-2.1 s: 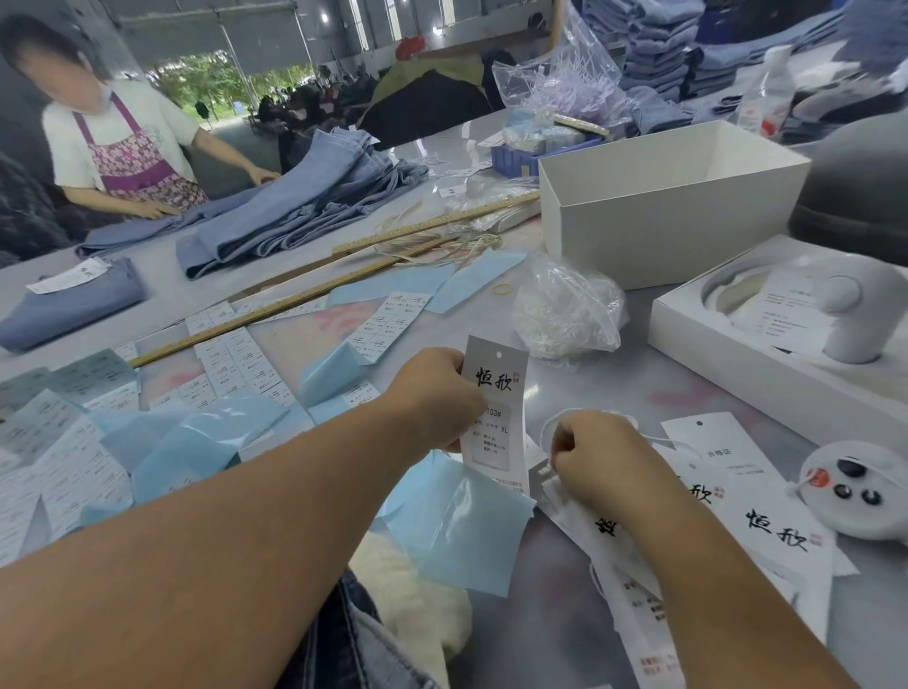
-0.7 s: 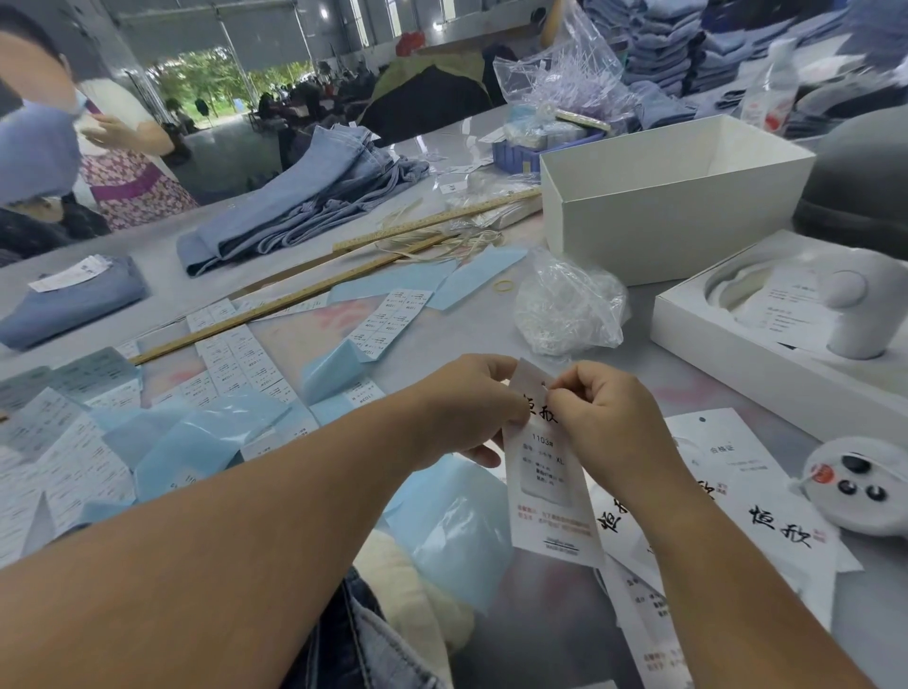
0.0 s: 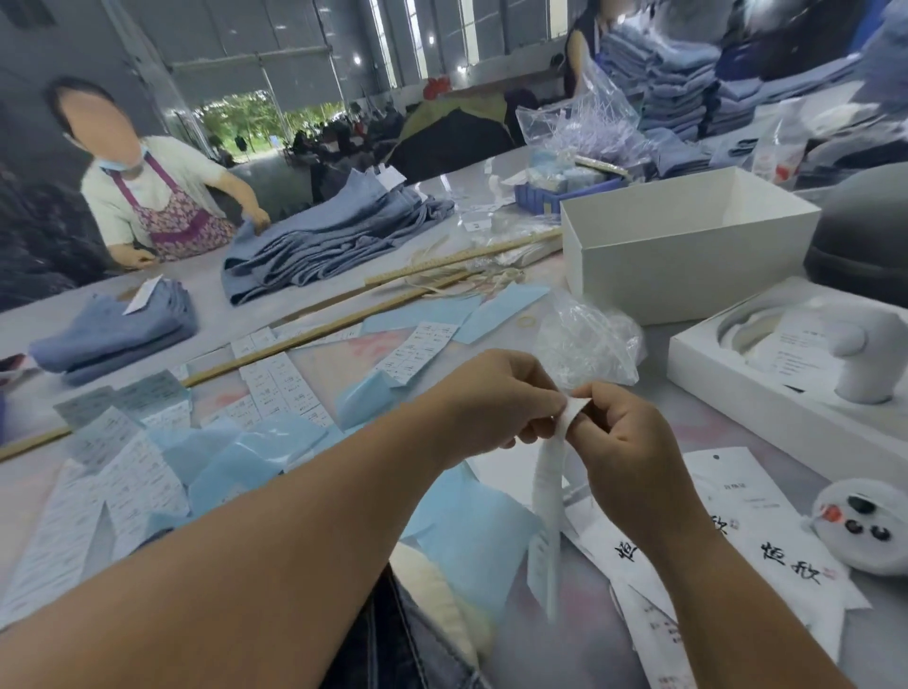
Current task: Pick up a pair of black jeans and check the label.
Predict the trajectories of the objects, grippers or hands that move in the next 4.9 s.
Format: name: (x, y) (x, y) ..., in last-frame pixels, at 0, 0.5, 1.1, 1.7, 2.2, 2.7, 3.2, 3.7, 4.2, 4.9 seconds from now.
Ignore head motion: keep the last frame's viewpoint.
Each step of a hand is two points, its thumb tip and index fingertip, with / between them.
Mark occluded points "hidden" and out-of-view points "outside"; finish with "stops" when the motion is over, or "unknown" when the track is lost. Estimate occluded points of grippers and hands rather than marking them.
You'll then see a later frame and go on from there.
white paper hang tag: (549, 504) (510, 495) hidden hidden hidden hidden outside outside outside outside
dark blue jeans: (380, 642) (380, 642) (380, 642) (380, 642) outside outside outside outside outside outside
left hand: (558, 404)/(558, 413) (500, 320)/(507, 353) outside outside outside outside outside outside outside outside
right hand: (554, 402)/(553, 426) (506, 347)/(502, 374) unknown

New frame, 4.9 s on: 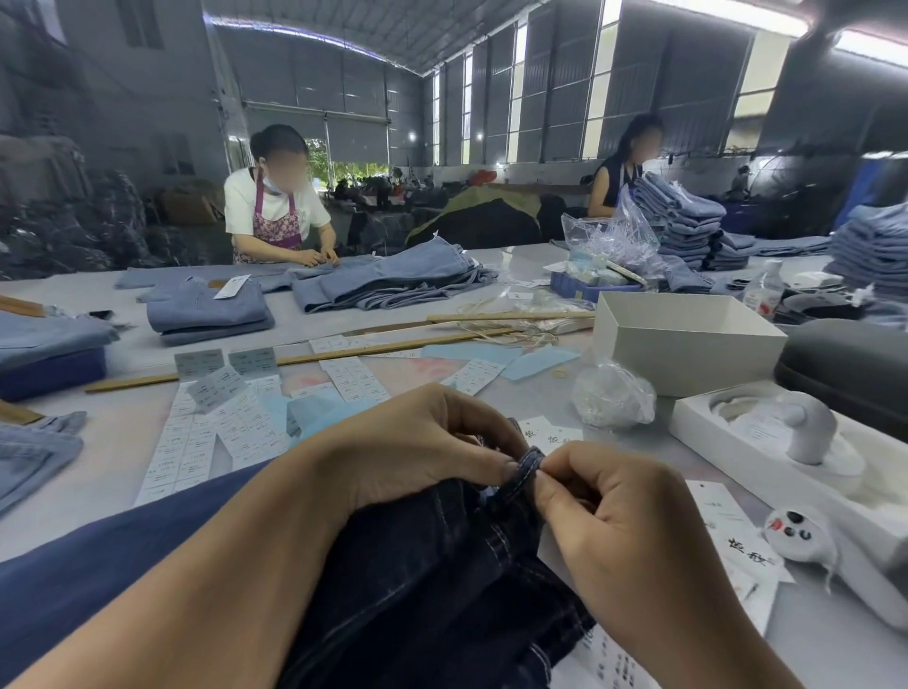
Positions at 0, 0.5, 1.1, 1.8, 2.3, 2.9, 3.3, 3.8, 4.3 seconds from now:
white paper hang tag: (556, 557) (560, 568) (625, 602) (591, 580) hidden hidden hidden (555, 540) (574, 567)
white tag string: hidden hidden (539, 471) (513, 464) (497, 462) (489, 454) (501, 418) (496, 464) (499, 469)
left hand: (524, 470)/(537, 465) (518, 467)/(517, 472) (488, 406)/(490, 401) (497, 421)/(494, 421) (495, 410)/(495, 413) (494, 400)/(491, 404) (500, 407)/(501, 415) (505, 409)/(506, 416) (506, 410)/(506, 427)
right hand: (523, 482)/(531, 517) (527, 477)/(537, 514) (630, 525)/(585, 483) (533, 428)/(522, 466) (509, 398)/(481, 423) (494, 407)/(512, 470) (493, 415)/(501, 478) (492, 411)/(501, 413) (511, 410)/(508, 426)

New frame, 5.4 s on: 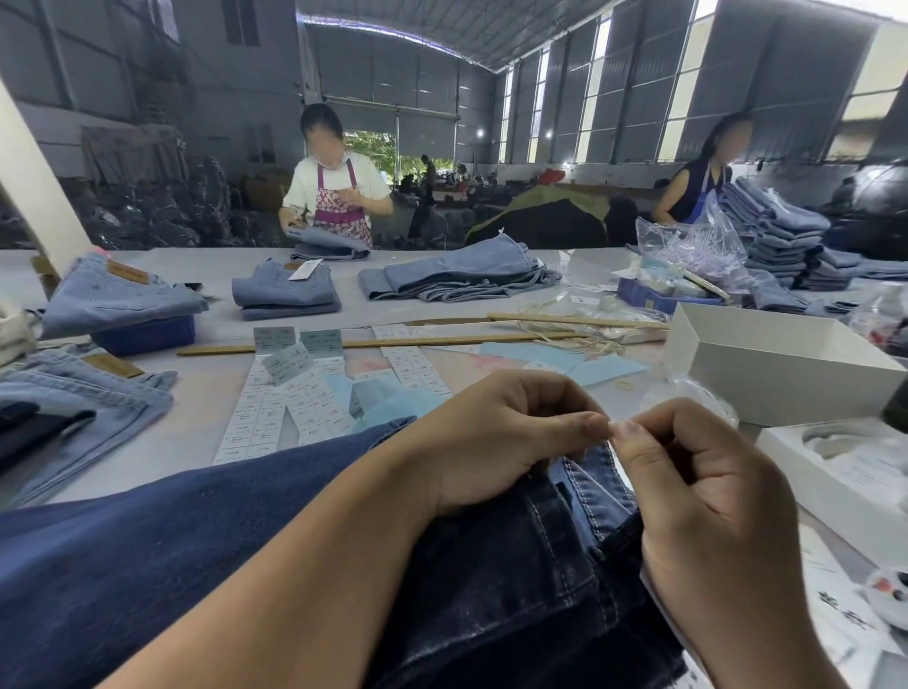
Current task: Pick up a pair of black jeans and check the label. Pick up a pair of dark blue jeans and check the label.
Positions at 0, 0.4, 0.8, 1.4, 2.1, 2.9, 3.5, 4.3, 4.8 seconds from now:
white paper hang tag: (658, 604) hidden hidden hidden (730, 668) outside outside hidden hidden
white tag string: (596, 483) (611, 461) (601, 485) (603, 493) (616, 518) (642, 523) (645, 514) hidden hidden
dark blue jeans: (468, 568) (468, 568) (468, 568) (468, 568) (468, 568) (429, 548) outside stops
left hand: (611, 423)/(611, 439) (608, 425)/(610, 443) (616, 431)/(607, 441) (619, 450)/(623, 453) (584, 379)/(595, 410) (621, 446)/(606, 461) (533, 418)/(512, 423) (107, 516)/(82, 538) outside
right hand: (619, 426)/(624, 476) (617, 434)/(616, 484) (621, 439)/(614, 483) (607, 442)/(611, 488) (632, 510)/(629, 504) (660, 507)/(651, 494) (650, 478)/(645, 454) (103, 538)/(138, 521) outside

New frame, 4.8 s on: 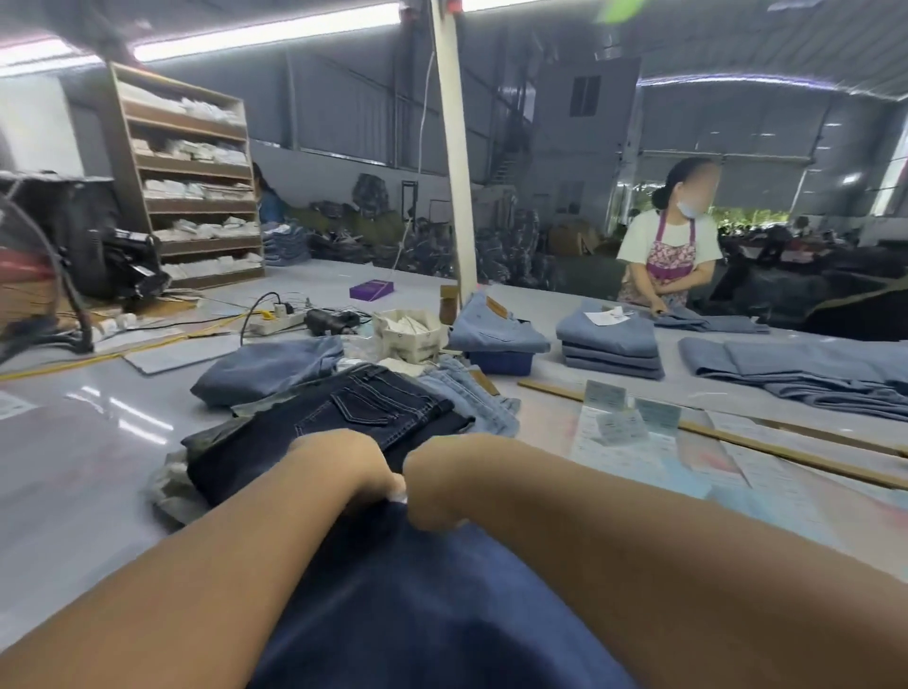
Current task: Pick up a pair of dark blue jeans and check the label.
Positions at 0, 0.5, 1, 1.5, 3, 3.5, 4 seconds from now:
black jeans with white stitching: (319, 419) (320, 425) (326, 421) (341, 423) (348, 419) (338, 419) (357, 425)
left hand: (398, 493)/(362, 486) (354, 485)/(343, 467) (353, 458)/(345, 460) (334, 433)/(328, 451) (355, 439)/(355, 426) (349, 456)/(364, 435) (348, 462)/(364, 446)
right hand: (423, 503)/(432, 508) (371, 486)/(385, 485) (380, 466)/(384, 466) (379, 459)/(381, 428) unknown

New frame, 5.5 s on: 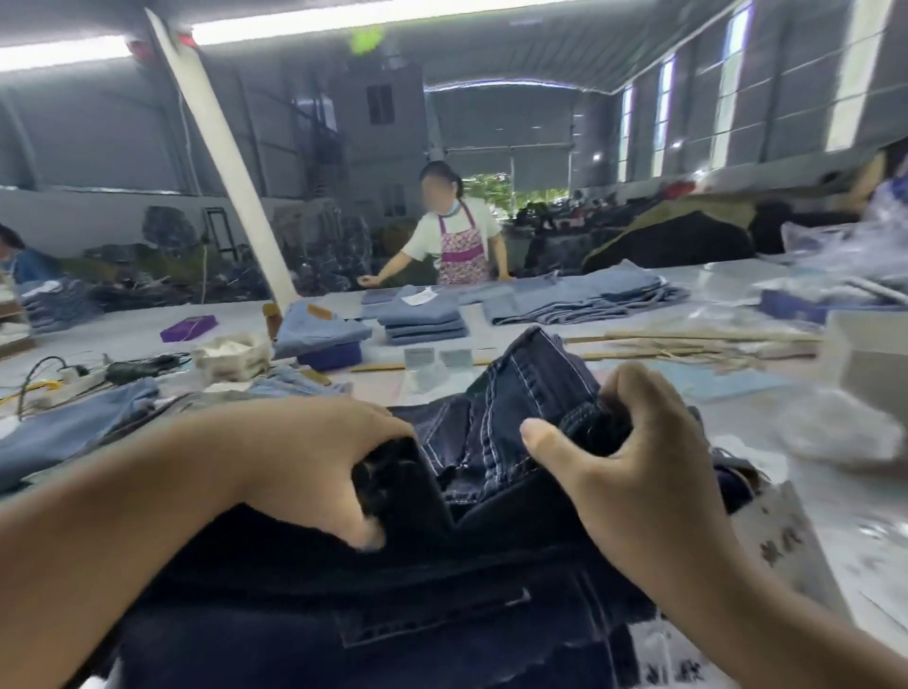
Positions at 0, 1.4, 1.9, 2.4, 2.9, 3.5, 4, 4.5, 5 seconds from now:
black jeans with white stitching: (475, 476) (471, 430) (460, 439) (485, 443) (496, 463) (501, 476) (523, 450) (521, 438) (514, 443)
left hand: (391, 548)/(414, 486) (489, 422)/(476, 455) (438, 414)/(474, 425) (512, 360)/(514, 428) (460, 455)/(487, 454) (482, 357)/(461, 361) (523, 368)/(547, 379) (531, 399)/(543, 390) (544, 376)/(542, 391)
right hand: (528, 426)/(606, 437) (419, 470)/(425, 378) (471, 391)/(480, 464) (481, 405)/(465, 400) (500, 415)/(503, 431) (552, 440)/(503, 426) (585, 450)/(521, 414) (566, 435)/(532, 414) (541, 406)/(539, 391)

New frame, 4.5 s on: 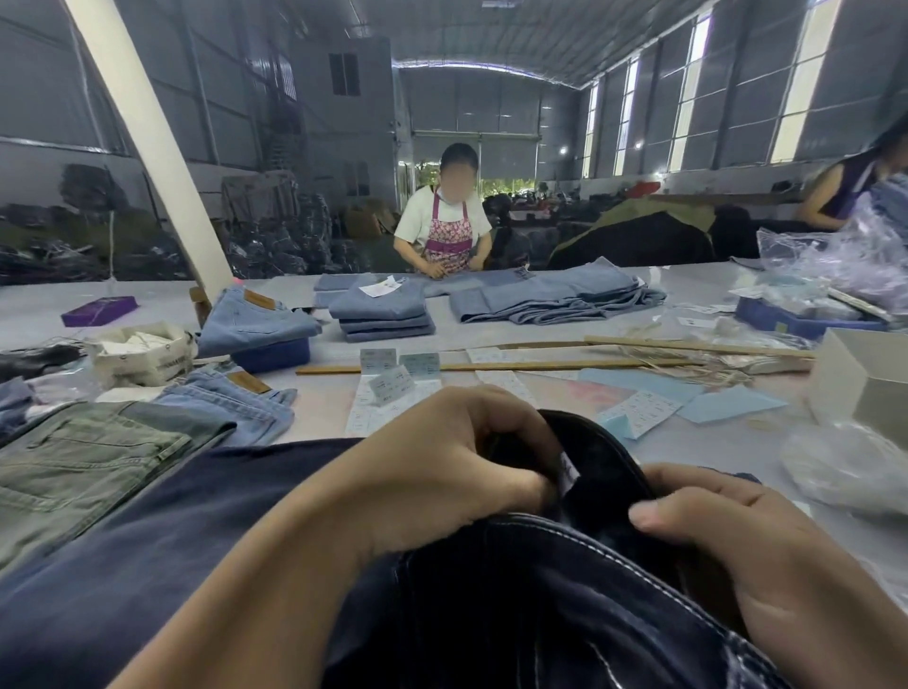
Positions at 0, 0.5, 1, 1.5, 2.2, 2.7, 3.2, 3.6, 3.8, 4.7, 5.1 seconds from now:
black jeans with white stitching: (546, 582) (565, 594) (566, 591) (549, 599) (522, 599) (506, 604) (498, 599) (507, 580) (527, 571) (446, 529) (446, 529)
left hand: (555, 496)/(574, 482) (580, 463)/(573, 485) (584, 465)/(585, 495) (591, 528)/(598, 501) (577, 531)/(576, 507) (538, 541)/(540, 520) (523, 534)/(529, 515) (522, 476)/(545, 446) (545, 519)/(571, 406) (373, 422)/(356, 411) (349, 441)/(342, 426)
right hand: (640, 603)/(568, 542) (582, 526)/(575, 492) (558, 511)/(578, 527) (591, 511)/(578, 522) (568, 550)/(558, 531) (568, 551)/(558, 532) (572, 554)/(558, 528) (586, 550)/(568, 518) (613, 537)/(623, 453) (602, 468)/(556, 423) (431, 406)/(444, 395)

